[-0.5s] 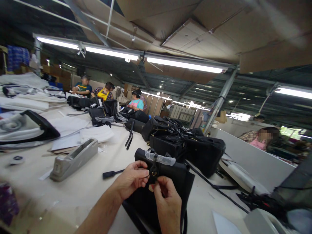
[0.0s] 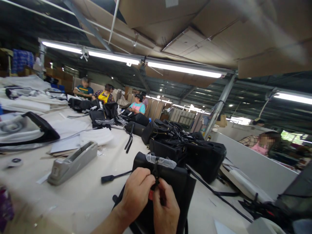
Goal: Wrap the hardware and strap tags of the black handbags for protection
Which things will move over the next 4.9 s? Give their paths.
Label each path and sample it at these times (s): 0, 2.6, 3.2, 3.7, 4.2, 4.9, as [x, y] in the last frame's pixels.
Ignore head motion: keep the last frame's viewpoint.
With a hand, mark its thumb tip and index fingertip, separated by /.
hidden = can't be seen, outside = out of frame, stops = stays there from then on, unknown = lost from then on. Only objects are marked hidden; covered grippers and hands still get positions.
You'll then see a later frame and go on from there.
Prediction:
black handbag with strap tag: [160, 194] [165, 186] [163, 189] [162, 190] [163, 191] [158, 190]
white tissue wrapping sheet: [225, 228] [225, 228] outside outside [205, 217] [156, 198]
left hand: [151, 178]/[155, 186] [163, 160]/[163, 160] [159, 160]/[162, 160] [159, 162]/[163, 161] [165, 165]/[167, 161] [164, 175]/[166, 159]
right hand: [158, 186]/[157, 179] outside outside outside [211, 217]/[207, 217] [178, 189]/[178, 191]

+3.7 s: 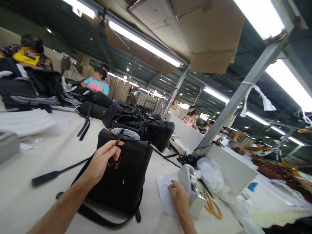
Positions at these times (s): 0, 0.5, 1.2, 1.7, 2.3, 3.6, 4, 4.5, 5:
black handbag with strap tag: [119, 173] [120, 174] [115, 174] [111, 175] [112, 177] [109, 174] [110, 175] [110, 174] [117, 170]
white tissue wrapping sheet: [167, 192] [155, 185] [109, 187] [108, 181] [106, 175] [102, 176] [103, 176] [110, 170] [120, 158]
left hand: [118, 146]/[122, 144] [124, 148]/[127, 143] [122, 158]/[125, 142] [110, 147]/[112, 142] [110, 158]/[108, 151] [96, 179]/[97, 181] [100, 188]/[105, 181] [116, 161]/[112, 169] [122, 158]/[121, 167]
right hand: [171, 187]/[169, 188] [159, 179]/[157, 180] [135, 168]/[136, 168] unknown

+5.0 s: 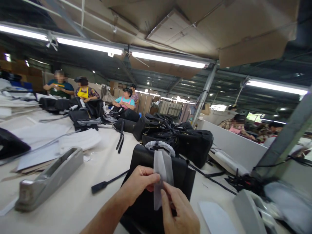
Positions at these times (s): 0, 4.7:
black handbag with strap tag: [158, 189] [150, 183]
white tissue wrapping sheet: [163, 177] [150, 159]
left hand: [163, 176]/[162, 186] [148, 160]/[152, 157]

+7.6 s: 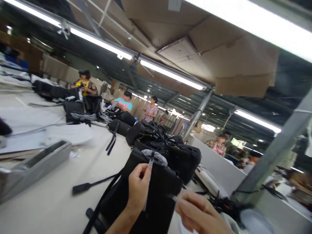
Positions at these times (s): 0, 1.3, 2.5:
white tissue wrapping sheet: [148, 183] [142, 192] [142, 197]
left hand: [151, 166]/[152, 170] [147, 173]/[138, 178] [149, 180]/[140, 178]

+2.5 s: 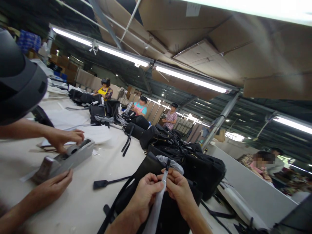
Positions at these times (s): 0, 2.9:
black handbag with strap tag: [156, 198] [108, 118]
left hand: [165, 185]/[155, 182] [137, 172]/[139, 172]
right hand: [161, 176]/[162, 173] [179, 186]/[178, 185]

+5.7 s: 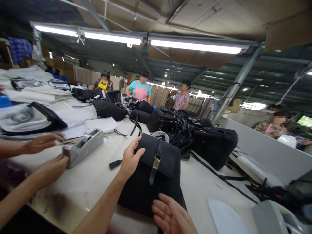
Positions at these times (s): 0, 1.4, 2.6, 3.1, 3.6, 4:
black handbag with gold buckle: [152, 175] [154, 181] [154, 181] [154, 180] [154, 175] [150, 180]
left hand: [145, 149]/[142, 138] [154, 176]/[147, 173] [151, 185]/[152, 190] [128, 180]/[130, 187] [148, 162]/[151, 163] [144, 158]/[152, 158]
right hand: [173, 192]/[157, 193] [166, 171]/[161, 167] [167, 167]/[165, 166] [170, 152]/[167, 150] [170, 137]/[162, 140] [160, 163]/[155, 149]

